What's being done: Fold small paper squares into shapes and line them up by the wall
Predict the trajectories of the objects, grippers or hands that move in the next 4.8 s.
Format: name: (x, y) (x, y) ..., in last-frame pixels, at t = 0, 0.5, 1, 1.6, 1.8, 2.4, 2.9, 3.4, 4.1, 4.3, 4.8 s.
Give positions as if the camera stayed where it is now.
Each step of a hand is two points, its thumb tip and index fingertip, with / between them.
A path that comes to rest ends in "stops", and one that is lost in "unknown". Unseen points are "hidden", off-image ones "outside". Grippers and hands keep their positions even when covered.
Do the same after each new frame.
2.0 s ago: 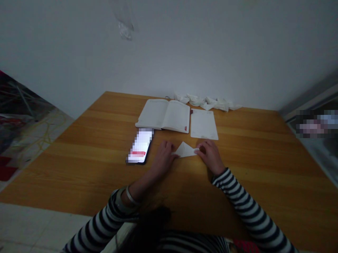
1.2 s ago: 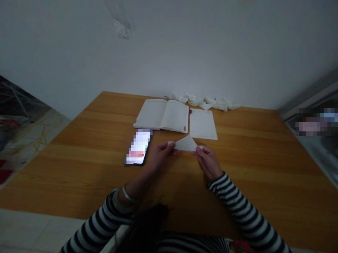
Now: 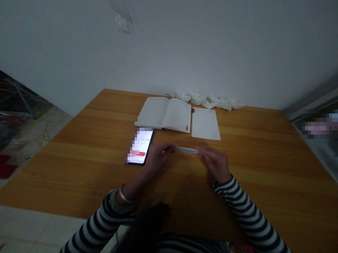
folded white paper: (187, 150) (190, 152) (186, 158) (185, 150) (186, 150) (182, 151) (191, 157) (188, 154) (191, 152) (191, 151) (188, 150)
left hand: (175, 148)/(178, 148) (185, 158)/(190, 150) (183, 155)/(191, 148) (181, 147)/(181, 137) (180, 145)/(184, 140) (179, 145)/(183, 142) (188, 155)/(190, 151) (183, 151)/(186, 146) (184, 155)/(189, 147) (184, 153)/(189, 145) (185, 152)/(187, 142)
right hand: (202, 153)/(195, 149) (196, 154)/(194, 150) (194, 156)/(184, 146) (189, 156)/(195, 136) (186, 159)/(193, 137) (185, 162)/(187, 140) (194, 158)/(185, 149) (197, 153)/(190, 143) (197, 152)/(193, 143) (200, 153)/(193, 148) (197, 156)/(188, 147)

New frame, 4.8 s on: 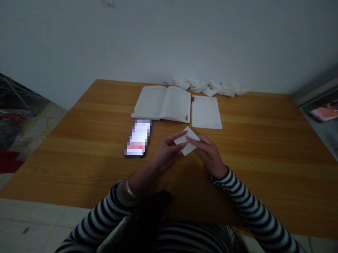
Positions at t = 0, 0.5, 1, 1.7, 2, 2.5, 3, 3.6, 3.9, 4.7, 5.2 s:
folded white paper: (187, 141) (188, 138) (190, 139) (196, 138) (195, 139) (196, 138) (199, 144) (204, 155) (202, 157) (197, 157) (191, 147)
left hand: (184, 143)/(186, 132) (184, 143)/(183, 128) (186, 142)/(188, 132) (189, 143)/(190, 149) (187, 143)/(189, 149) (189, 144)/(190, 151) (191, 148)/(192, 154) (195, 156)/(194, 162) (196, 156)/(196, 161) (191, 153)/(190, 161) (183, 140)/(183, 149)
right hand: (197, 146)/(187, 137) (193, 144)/(189, 155) (183, 149)/(186, 160) (188, 146)/(192, 157) (187, 148)/(183, 150) (204, 139)/(198, 157) (199, 138)/(198, 139) (215, 131)/(218, 124) (195, 150)/(196, 150) (196, 142)/(198, 154) (202, 145)/(196, 129)

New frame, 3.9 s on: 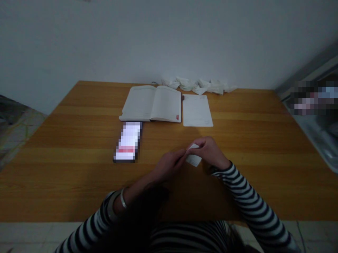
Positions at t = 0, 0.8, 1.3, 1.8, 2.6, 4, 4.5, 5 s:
folded white paper: (194, 156) (189, 157) (182, 147) (182, 141) (187, 138) (177, 144) (178, 144) (178, 140)
left hand: (187, 156)/(188, 161) (183, 153)/(182, 161) (174, 141)/(175, 150) (174, 141)/(175, 149) (177, 142)/(179, 155) (173, 147)/(177, 140) (172, 141)/(174, 139) (170, 136)/(171, 133)
right hand: (186, 150)/(188, 150) (187, 142)/(190, 153) (192, 145)/(186, 128) (190, 137)/(183, 140) (182, 142)/(188, 149) (182, 150)/(179, 142) (184, 143)/(187, 146) (186, 138)/(190, 144)

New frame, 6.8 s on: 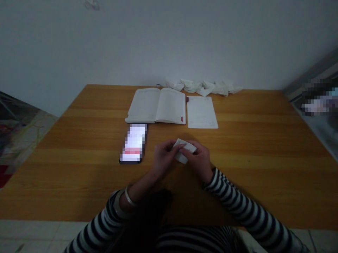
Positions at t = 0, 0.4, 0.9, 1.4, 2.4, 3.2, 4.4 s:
folded white paper: (184, 150) (183, 150) (186, 143) (173, 143) (180, 142) (183, 138) (182, 141)
left hand: (182, 145)/(183, 144) (180, 145)/(181, 137) (177, 141)/(173, 130) (172, 140)/(168, 129) (178, 145)/(178, 139) (176, 140)/(178, 142) (175, 138)/(180, 139)
right hand: (181, 148)/(182, 142) (191, 142)/(182, 139) (195, 141)/(188, 134) (191, 150)/(185, 138) (185, 144)/(188, 151) (190, 141)/(192, 145) (190, 139)/(192, 140)

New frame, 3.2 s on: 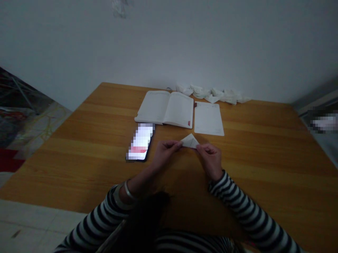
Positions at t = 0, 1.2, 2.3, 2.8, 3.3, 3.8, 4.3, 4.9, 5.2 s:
folded white paper: (190, 142) (189, 144) (193, 150) (189, 148) (190, 145) (190, 144) (190, 144) (194, 145) (189, 144)
left hand: (183, 143)/(184, 145) (182, 141)/(186, 143) (187, 158)/(194, 144) (189, 157)/(193, 155) (189, 156)/(195, 143) (189, 152)/(194, 141) (188, 151)/(193, 139) (188, 155)/(196, 144) (184, 151)/(189, 136)
right hand: (196, 145)/(197, 150) (197, 144)/(198, 144) (192, 149)/(193, 139) (188, 151)/(188, 137) (190, 150)/(190, 134) (188, 153)/(189, 134) (189, 151)/(188, 136) (188, 147)/(189, 134) (187, 148)/(184, 135)

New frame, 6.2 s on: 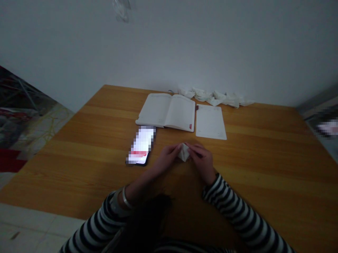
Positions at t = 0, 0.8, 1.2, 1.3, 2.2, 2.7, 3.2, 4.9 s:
folded white paper: (184, 153) (181, 152) (185, 149) (186, 146) (188, 151) (189, 150) (189, 148) (185, 147)
left hand: (184, 145)/(188, 152) (182, 152)/(181, 156) (181, 145)/(183, 135) (180, 145)/(183, 134) (184, 156)/(186, 147) (185, 148)/(185, 148) (185, 150)/(183, 149) (182, 142)/(182, 137)
right hand: (188, 149)/(184, 144) (185, 150)/(185, 149) (186, 151)/(187, 163) (188, 149)/(189, 160) (187, 158)/(186, 144) (190, 152)/(193, 155) (195, 149)/(198, 153) (186, 151)/(190, 143)

